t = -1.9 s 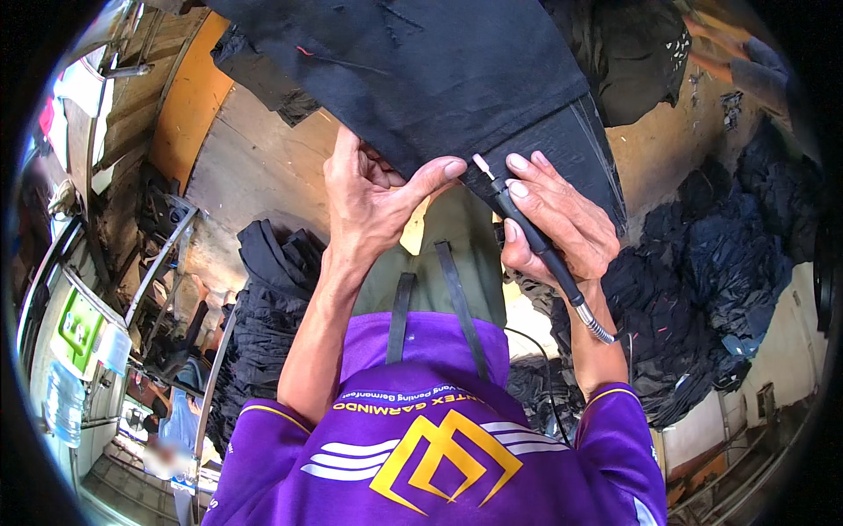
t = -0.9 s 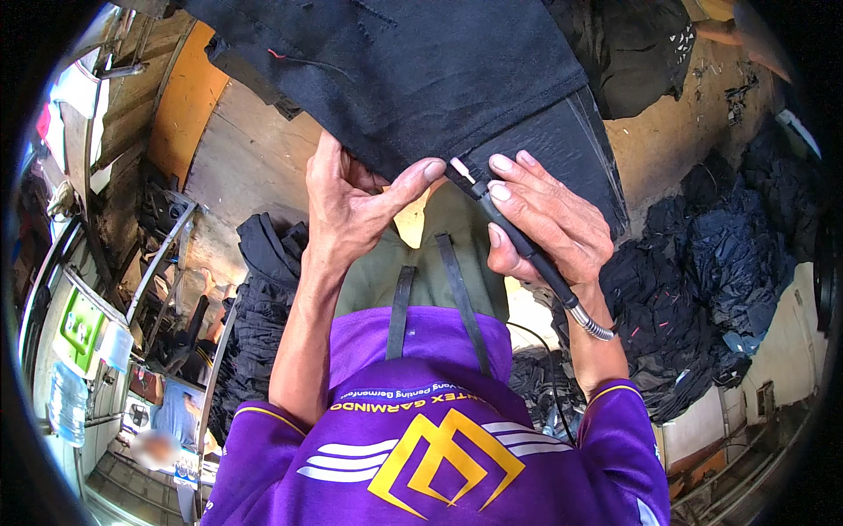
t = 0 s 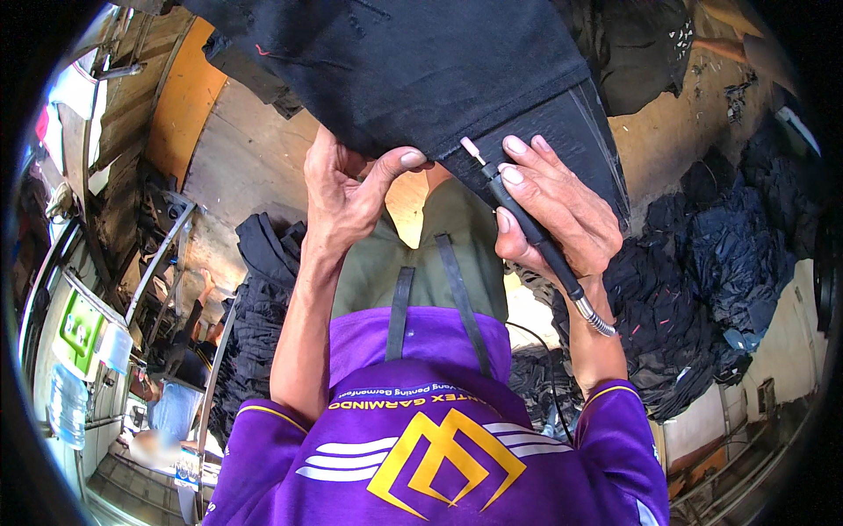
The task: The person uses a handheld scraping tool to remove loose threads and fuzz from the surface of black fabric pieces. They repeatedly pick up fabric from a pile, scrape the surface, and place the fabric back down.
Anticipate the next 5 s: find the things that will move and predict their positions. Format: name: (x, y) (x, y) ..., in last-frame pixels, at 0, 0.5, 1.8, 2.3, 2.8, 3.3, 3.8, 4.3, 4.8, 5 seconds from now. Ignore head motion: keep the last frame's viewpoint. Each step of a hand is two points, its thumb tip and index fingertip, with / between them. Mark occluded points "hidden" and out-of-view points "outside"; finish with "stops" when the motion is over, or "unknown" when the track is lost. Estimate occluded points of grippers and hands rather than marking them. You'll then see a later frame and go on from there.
black handheld rotary tool: (533, 233) (533, 236) (541, 249) (569, 223) (576, 219) (588, 212) (601, 203) (593, 208) (571, 218) (562, 223)
left hand: (411, 148)/(386, 105) (411, 148)/(386, 104) (411, 159)/(377, 115) (414, 143)/(395, 120) stops
right hand: (503, 204)/(504, 171) (499, 204)/(503, 172) (512, 220)/(519, 187) (544, 188)/(555, 153) (550, 180)/(560, 145) (565, 174)/(578, 138) (582, 163)/(600, 129) (573, 171)/(587, 133) (546, 185)/(555, 150) (538, 191)/(543, 157)

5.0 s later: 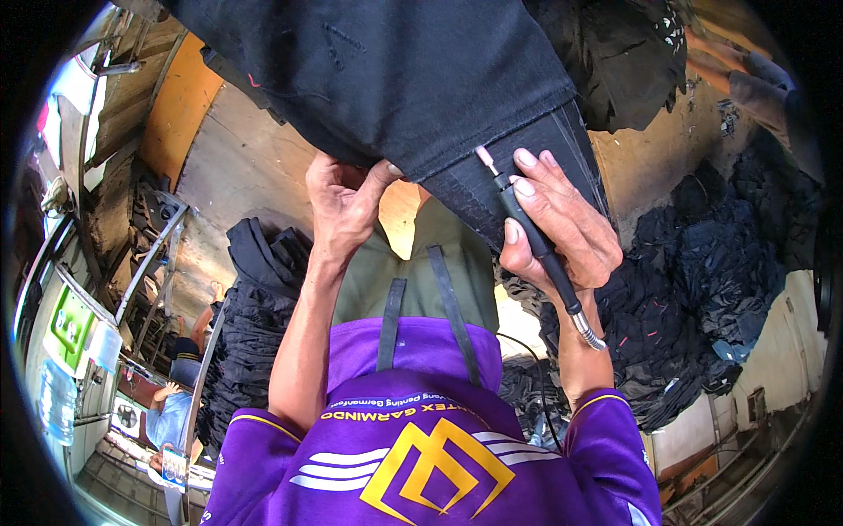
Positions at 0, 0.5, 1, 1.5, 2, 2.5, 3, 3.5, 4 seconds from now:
black handheld rotary tool: (537, 243) (620, 227) (554, 131) (605, 279) (570, 378) (466, 372) (433, 348) (549, 289) (547, 328)
black denim shorts: (387, 76) (385, 59) (399, 1) (477, 77) (539, 254) (244, 95) (257, 51) stops
left hand: (398, 164)/(378, 135) (396, 179)/(382, 141) outside (509, 11)/(523, 27) (488, 296)/(489, 274) (191, 153)/(185, 127) (239, 192)/(243, 173) (378, 254)/(396, 224) (596, 265)/(610, 260)
right hand: (515, 212)/(520, 179) (627, 190)/(636, 149) (542, 71)/(586, 61) (631, 255)/(643, 254) (589, 356)/(594, 352) (472, 345)/(485, 335) (447, 328)/(456, 321) (555, 275)/(573, 284) (556, 303)/(579, 317)

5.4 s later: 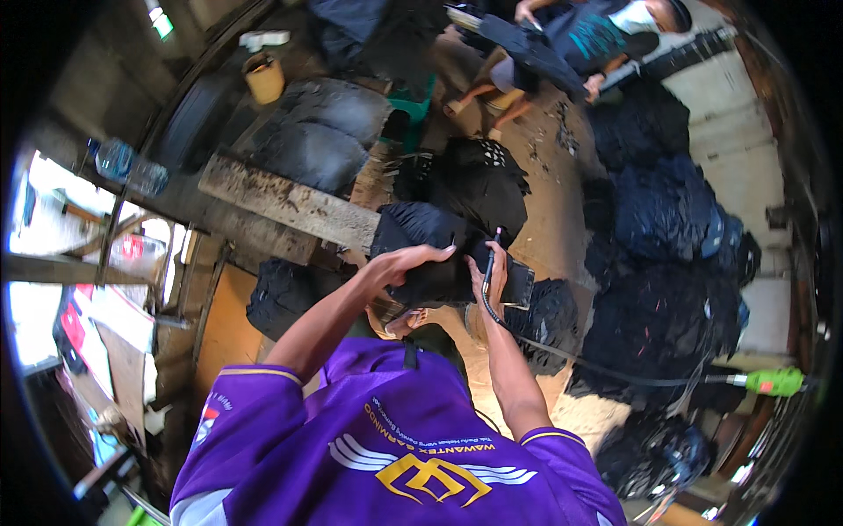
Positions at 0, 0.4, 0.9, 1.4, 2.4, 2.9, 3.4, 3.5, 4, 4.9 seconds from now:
black handheld rotary tool: (490, 267) (496, 270) (493, 270) (475, 251) (479, 268) (467, 264) (466, 265) (466, 266) (469, 267) (468, 258)
black denim shorts: (428, 250) (437, 251) (434, 256) (397, 254) (417, 265) (419, 264) (425, 269) stops
left hand: (453, 249)/(447, 264) (445, 265)/(451, 272) (425, 247)/(421, 239) (427, 242)/(420, 239) (427, 261)/(426, 241) (429, 261)/(425, 231) (434, 263)/(427, 227) stops
right hand: (471, 257)/(490, 243) (470, 256)/(495, 242) (462, 257)/(492, 240) (449, 246)/(464, 223) (462, 265)/(459, 252) (451, 259)/(446, 246) (449, 264)/(444, 251) (450, 265)/(444, 252) (460, 265)/(449, 254) (454, 256)/(446, 242)

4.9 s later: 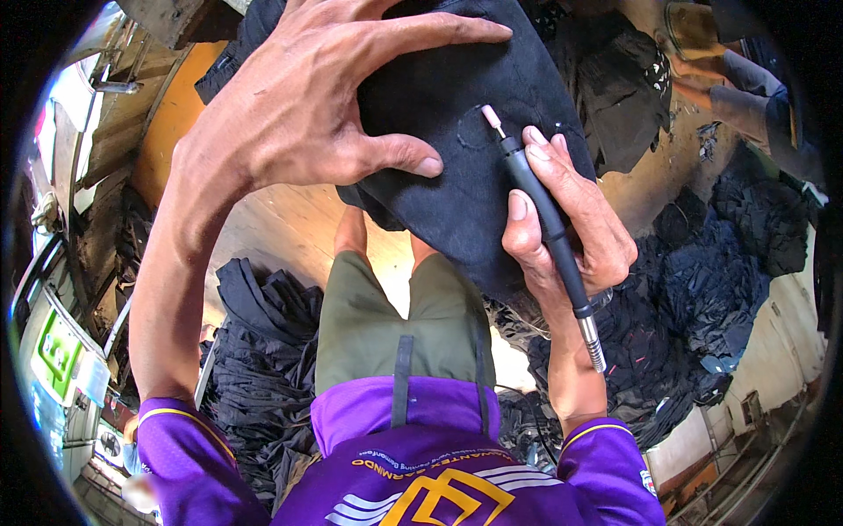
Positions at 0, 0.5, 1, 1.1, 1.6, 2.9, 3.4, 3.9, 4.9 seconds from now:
black handheld rotary tool: (552, 230) (559, 249) (560, 263) (560, 264) (560, 287) (565, 298) (584, 314) (601, 319) (535, 323)
black denim shorts: (461, 131) (470, 140) (469, 142) (471, 145) (479, 158) (489, 169) (485, 163) (444, 149) (462, 148)
right hand: (524, 190)/(534, 141) (537, 212)/(544, 163) (541, 229)/(551, 184) (541, 233)/(552, 187) (538, 251)/(556, 220) (547, 261)/(568, 234) (578, 281)/(600, 253) (593, 282)/(610, 253) (511, 293)/(517, 273)

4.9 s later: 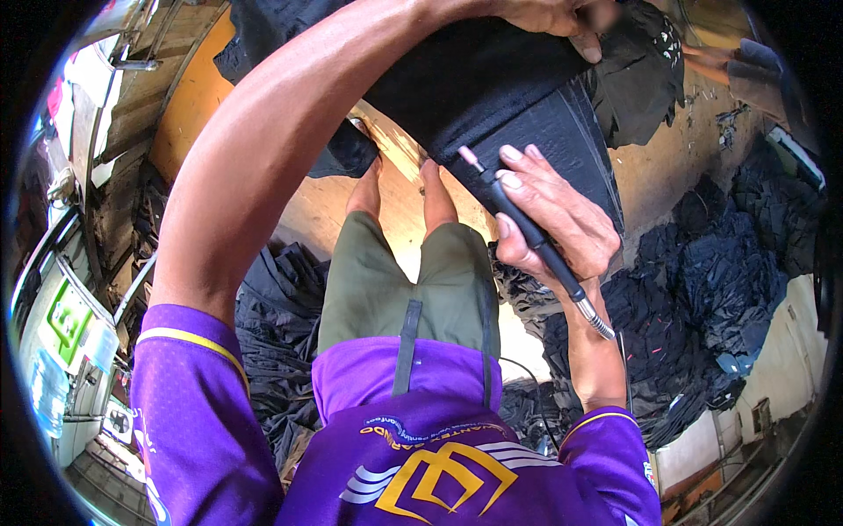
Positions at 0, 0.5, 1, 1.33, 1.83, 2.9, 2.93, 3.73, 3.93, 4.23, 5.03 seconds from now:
black handheld rotary tool: (533, 237) (538, 232) (554, 225) (555, 224) (533, 234) (521, 261) (521, 264) (546, 239) (552, 238) (563, 235) (552, 235)
black denim shorts: (454, 72) (456, 74) (453, 76) (452, 76) (452, 79) (419, 83) (418, 85) (422, 76) stops
left hand: (586, 52)/(588, 34) (584, 51)/(585, 30) (585, 51)/(587, 31) (584, 51)/(584, 30) (583, 52)/(586, 33) (420, 156)/(420, 141) (420, 159)/(421, 142) (418, 147)/(418, 132) (416, 147)/(416, 131) (416, 148)/(414, 129) (419, 147)/(418, 134)
right hand: (505, 203)/(508, 176) (511, 198)/(514, 168) (529, 185)/(538, 153) (526, 188)/(536, 155) (503, 202)/(507, 172) (501, 223)/(502, 196) (499, 227)/(500, 199) (521, 206)/(534, 172) (527, 205)/(544, 169) (544, 195)/(558, 164) (532, 204)/(541, 169)

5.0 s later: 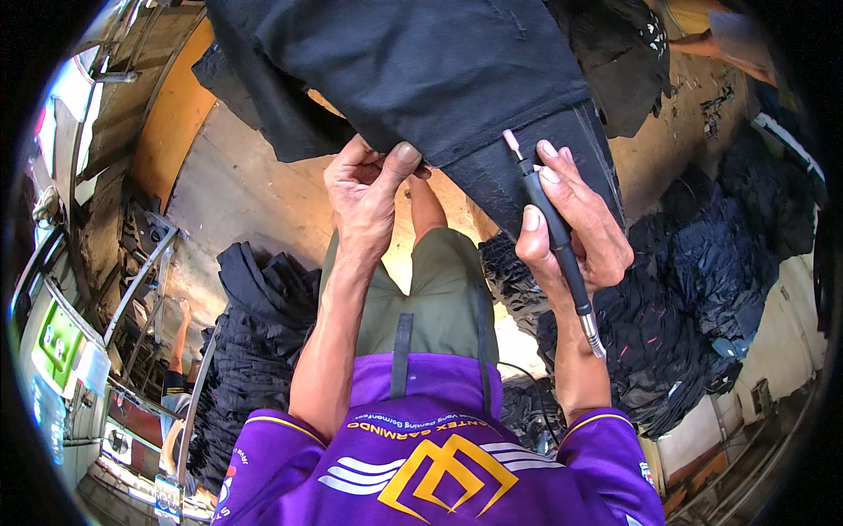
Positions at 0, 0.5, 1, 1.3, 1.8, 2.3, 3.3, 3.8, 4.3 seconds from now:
black handheld rotary tool: (558, 237) (530, 247) (536, 242) (561, 232) (651, 236) (601, 149) (662, 218) (546, 140) (452, 80)
black denim shorts: (408, 72) (411, 78) (406, 73) (403, 73) (371, 13) (397, 10) (473, 49) outside outside
left hand: (411, 148)/(408, 134) (414, 149)/(410, 135) (408, 149)/(406, 135) (409, 151)/(407, 139) (345, 160)/(338, 125) outside outside (386, 10)/outside unknown
right hand: (535, 204)/(545, 167) (505, 219)/(506, 186) (514, 212)/(518, 177) (538, 200)/(549, 163) (671, 203)/(659, 163) (572, 80)/(610, 77) (655, 175)/(679, 164) (462, 113)/(566, 86) (364, 52)/(478, 9)

